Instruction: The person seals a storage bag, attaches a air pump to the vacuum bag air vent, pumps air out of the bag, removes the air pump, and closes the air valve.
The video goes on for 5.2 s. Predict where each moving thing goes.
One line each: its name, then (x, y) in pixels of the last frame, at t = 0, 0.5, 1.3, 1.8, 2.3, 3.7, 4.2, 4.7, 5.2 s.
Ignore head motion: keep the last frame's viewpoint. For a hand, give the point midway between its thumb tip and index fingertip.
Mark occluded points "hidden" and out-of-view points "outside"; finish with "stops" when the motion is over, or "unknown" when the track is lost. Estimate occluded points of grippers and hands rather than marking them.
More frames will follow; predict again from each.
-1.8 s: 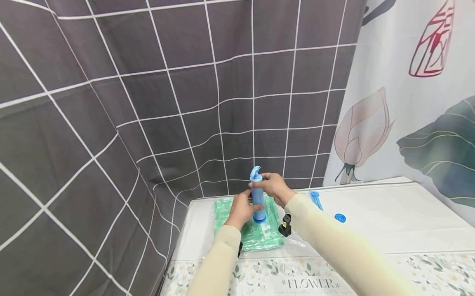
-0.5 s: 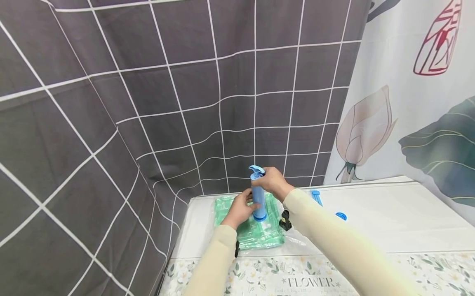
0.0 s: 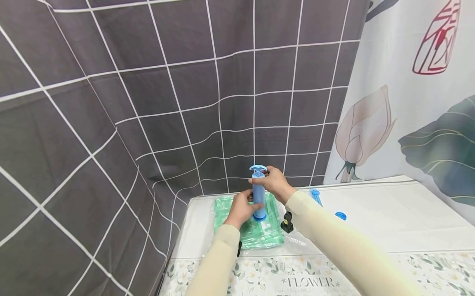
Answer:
left hand: (264, 199) (264, 198) (263, 197) (263, 199) (263, 202) (248, 203) (262, 201) stops
right hand: (258, 177) (258, 177) (261, 178) (259, 180) (260, 189) (259, 190) (259, 191) (258, 176) (259, 177)

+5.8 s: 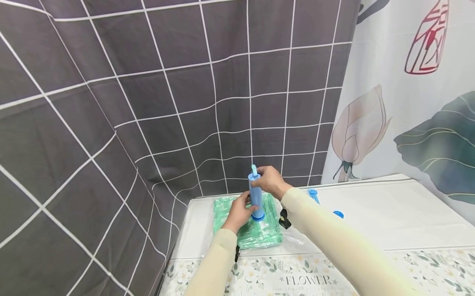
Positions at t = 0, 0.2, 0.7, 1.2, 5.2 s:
light blue hand air pump: (256, 194) (256, 194) (256, 193) (257, 192) (352, 214)
left hand: (259, 199) (259, 199) (261, 202) (230, 208) (234, 223)

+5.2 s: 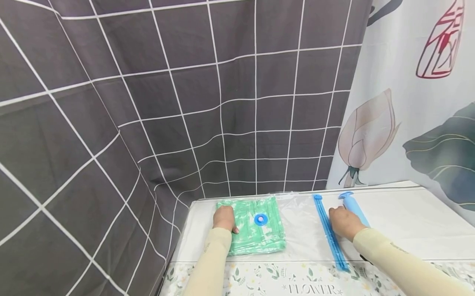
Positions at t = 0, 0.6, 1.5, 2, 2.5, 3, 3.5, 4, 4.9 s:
round blue valve cap: hidden (304, 210) (272, 217) (265, 218) (266, 218) (260, 221) stops

